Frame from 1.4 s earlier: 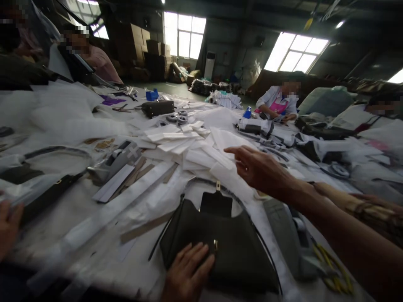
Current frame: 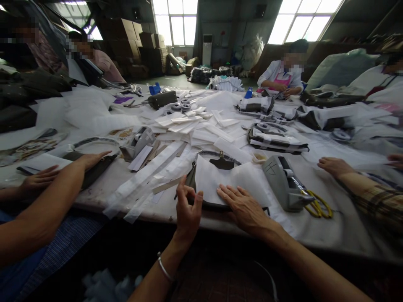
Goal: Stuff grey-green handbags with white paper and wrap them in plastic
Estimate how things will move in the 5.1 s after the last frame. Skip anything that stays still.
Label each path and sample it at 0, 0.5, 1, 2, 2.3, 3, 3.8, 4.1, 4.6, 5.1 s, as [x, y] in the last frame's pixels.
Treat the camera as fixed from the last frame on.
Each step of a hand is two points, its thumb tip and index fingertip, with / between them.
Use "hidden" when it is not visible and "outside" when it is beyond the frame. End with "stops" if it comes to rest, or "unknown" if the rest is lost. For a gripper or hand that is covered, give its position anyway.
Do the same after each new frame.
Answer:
left hand: [199, 190]/[187, 177] [223, 206]/[222, 188] [224, 208]/[223, 190] [221, 205]/[220, 201] [223, 198]/[224, 198] [220, 199]/[223, 192] [220, 199]/[223, 195] [220, 199]/[227, 195] [220, 200]/[228, 196] [219, 197]/[221, 192]
right hand: [230, 208]/[217, 191] [228, 211]/[220, 193] [229, 201]/[224, 186] [224, 200]/[219, 187] [223, 201]/[219, 187] [227, 202]/[222, 193] [226, 201]/[223, 196] [229, 199]/[226, 196] [228, 195]/[222, 193] [228, 196]/[220, 190]

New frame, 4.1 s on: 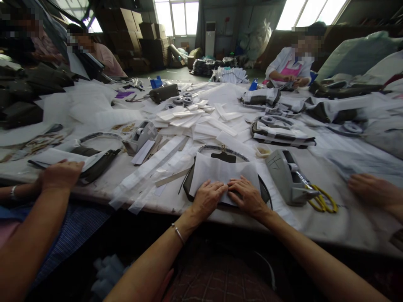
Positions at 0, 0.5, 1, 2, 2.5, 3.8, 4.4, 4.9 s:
white paper sheet: [224, 176] [226, 175] [225, 176] [225, 178] [224, 178] [224, 184] [223, 186] [220, 184]
left hand: [222, 193]/[228, 188] [222, 194]/[230, 190] [220, 191]/[223, 186] [225, 193]/[226, 191] [223, 188]/[223, 184] [223, 173]/[216, 171] [212, 170]/[214, 168] [218, 179]/[227, 179]
right hand: [230, 192]/[228, 190] [229, 189]/[223, 187] [229, 190]/[222, 184] [231, 187]/[226, 189] [219, 173]/[218, 170] [227, 161]/[231, 154] [230, 162]/[232, 171] [224, 168]/[228, 173]

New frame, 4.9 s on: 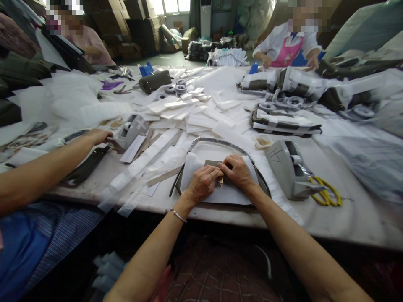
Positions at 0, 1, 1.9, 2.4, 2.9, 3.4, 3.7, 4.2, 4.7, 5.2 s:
left hand: [213, 176]/[222, 177] [220, 181]/[224, 182] [222, 198]/[224, 192] [220, 208]/[225, 192] [220, 208]/[220, 199] [222, 201]/[224, 197] [224, 202]/[226, 194] [223, 195]/[227, 185] [220, 201]/[228, 190] [213, 199]/[226, 193]
right hand: [220, 164]/[224, 168] [224, 157]/[225, 160] [223, 181]/[218, 184] [222, 186]/[215, 186] [219, 185]/[220, 191] [221, 183]/[220, 188] [224, 186]/[219, 186] [241, 193]/[224, 183] [237, 196]/[224, 185] [235, 141]/[234, 133]

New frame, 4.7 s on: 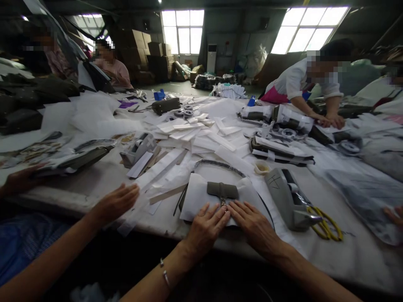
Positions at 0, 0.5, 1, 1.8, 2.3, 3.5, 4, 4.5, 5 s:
grey-green handbag: [222, 204] [220, 205] [219, 204] [236, 172] stops
white foam strip: [280, 149] [280, 149] [280, 149] [277, 146] [272, 148] [278, 149] stops
left hand: [223, 225]/[231, 214] [217, 222]/[230, 217] [224, 221]/[230, 210] [263, 146]/[264, 148] [260, 151]/[264, 152] [261, 151]/[266, 152] [263, 153]/[267, 154] stops
right hand: [240, 221]/[227, 209] [238, 165]/[237, 157] [276, 155]/[274, 154] [277, 150]/[276, 152] [266, 134]/[270, 128] [273, 148]/[271, 150] [275, 167]/[267, 162] [274, 167]/[268, 165] [270, 153]/[267, 155]

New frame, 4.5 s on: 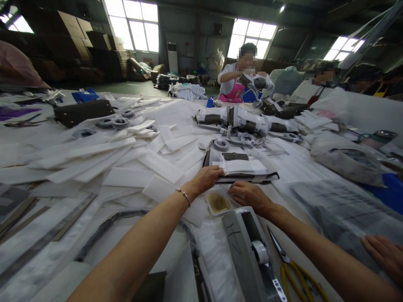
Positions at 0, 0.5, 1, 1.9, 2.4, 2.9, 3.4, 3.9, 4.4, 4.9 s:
piece of clear tape: hidden hidden hidden hidden [290, 301] outside outside [218, 162] [218, 165] hidden
right hand: [234, 197]/[227, 194] [226, 180]/[224, 182] [222, 165]/[223, 166] [230, 161]/[230, 157] outside outside outside [227, 165]/[225, 165] [221, 166]/[216, 162] [223, 158]/[220, 150]

